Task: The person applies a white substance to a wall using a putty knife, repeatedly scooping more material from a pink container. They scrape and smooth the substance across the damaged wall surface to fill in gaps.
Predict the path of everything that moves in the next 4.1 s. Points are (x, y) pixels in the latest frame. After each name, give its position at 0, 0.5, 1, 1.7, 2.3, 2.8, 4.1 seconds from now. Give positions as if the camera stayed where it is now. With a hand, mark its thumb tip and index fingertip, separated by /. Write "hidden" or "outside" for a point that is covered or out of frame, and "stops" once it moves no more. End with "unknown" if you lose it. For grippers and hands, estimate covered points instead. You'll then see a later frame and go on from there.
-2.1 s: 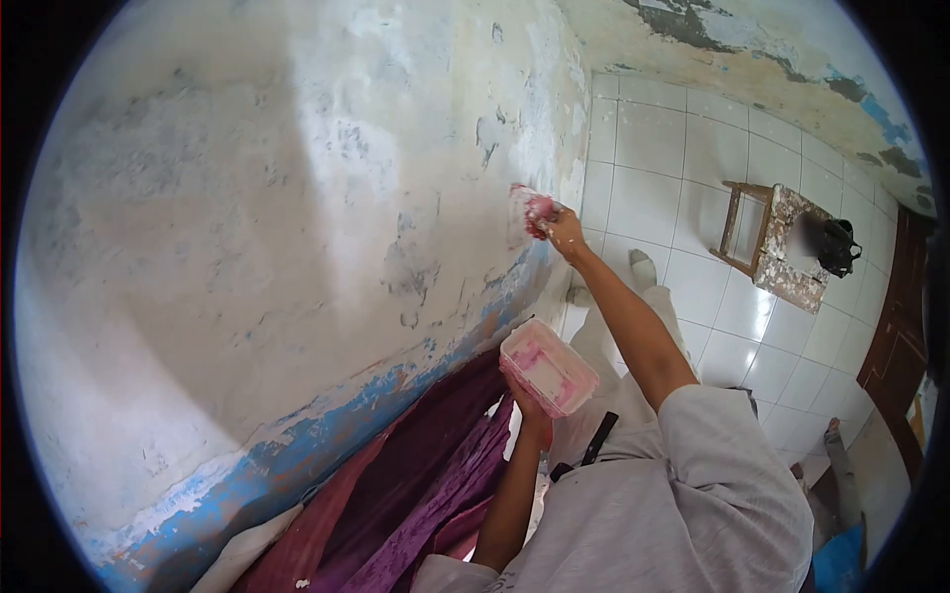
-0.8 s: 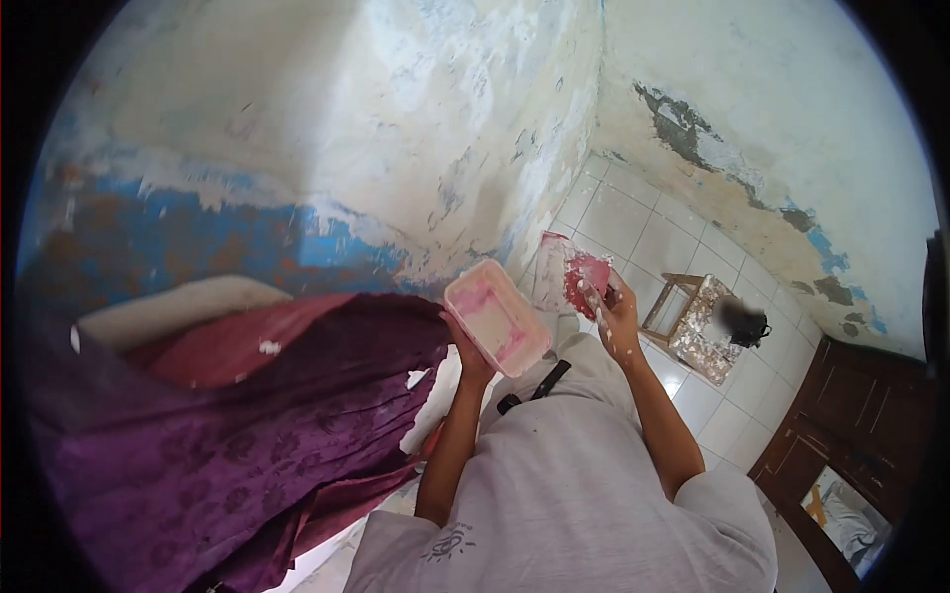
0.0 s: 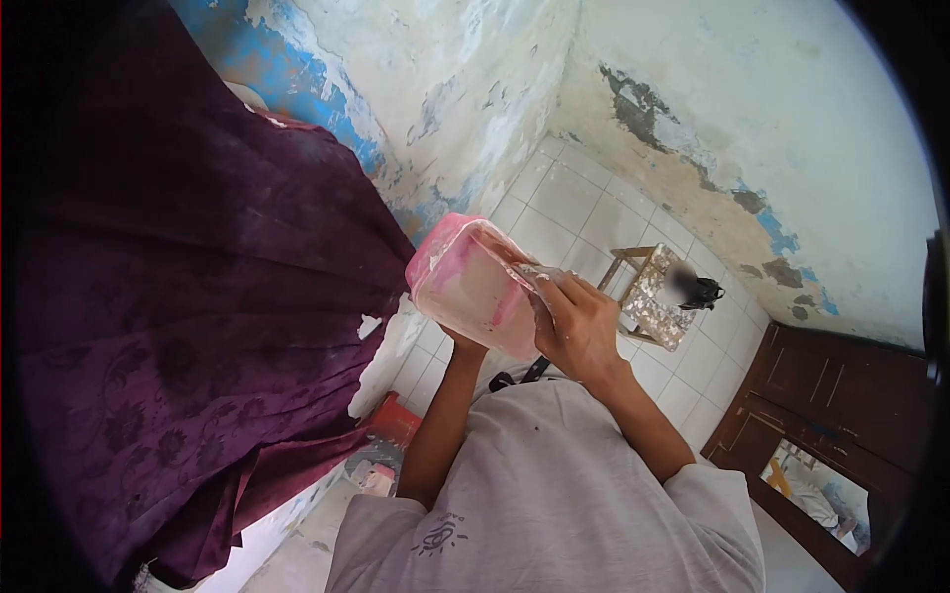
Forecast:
pink plastic container: (475, 283) (549, 247) (586, 210) (587, 199) (597, 212) (499, 270) (439, 344)
red putty knife: (522, 276) (578, 257) (641, 212) (653, 196) (677, 185) (624, 195) (441, 244)
left hand: (430, 279)/(472, 241) (533, 222)/(565, 194) (572, 171)/(597, 153) (569, 183)/(588, 158) (594, 233)/(563, 193) (458, 279)/(461, 254) (402, 340)/(419, 330)
right hand: (539, 298)/(531, 277) (614, 279)/(610, 253) (670, 232)/(666, 203) (681, 211)/(670, 174) (692, 187)/(682, 172) (641, 203)/(629, 194) (445, 258)/(444, 246)

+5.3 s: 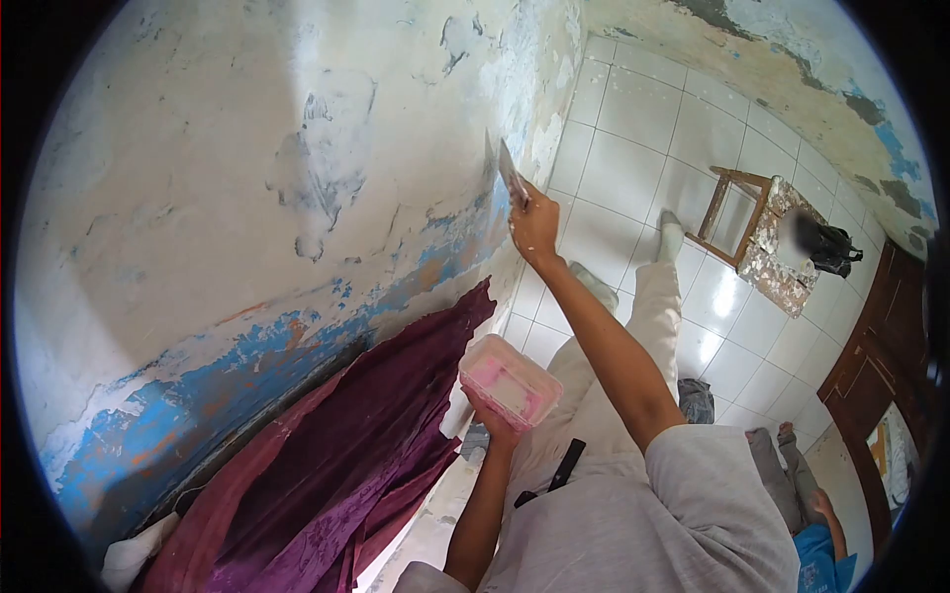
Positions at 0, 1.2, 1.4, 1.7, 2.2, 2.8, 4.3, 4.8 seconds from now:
pink plastic container: (509, 381) (527, 375) (530, 375) (521, 379) (516, 380) (510, 381) (885, 233) (722, 88)
red putty knife: (512, 176) (500, 238) (528, 184) (464, 206) (530, 178) (488, 295) hidden hidden
left hand: (463, 388)/(486, 362) (478, 383)/(502, 356) (483, 383)/(508, 355) (475, 389)/(499, 359) (469, 392)/(495, 360) (463, 394)/(488, 363) unknown
right hand: (515, 192)/(512, 175) (511, 248)/(501, 237) (533, 199)/(528, 186) (462, 232)/(460, 220) (530, 190)/(532, 188) (496, 299)/(488, 288) unknown

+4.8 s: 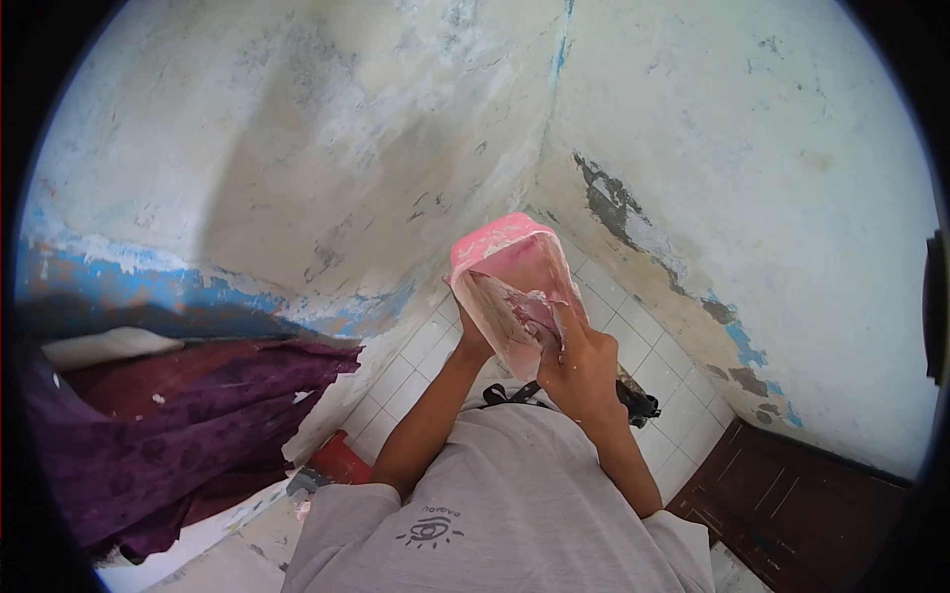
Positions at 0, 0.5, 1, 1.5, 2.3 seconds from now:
pink plastic container: (512, 288) (504, 261) (484, 215) (505, 176) (519, 155)
red putty knife: (527, 310) (505, 258) (575, 209) (615, 29) outside
left hand: (452, 278)/(494, 254) (429, 245)/(492, 233) (441, 194)/(470, 182) (453, 166)/(489, 150) (471, 144)/(507, 133)
right hand: (552, 339)/(550, 298) (530, 288)/(534, 244) (588, 222)/(594, 212) (630, 47)/(622, 45) outside

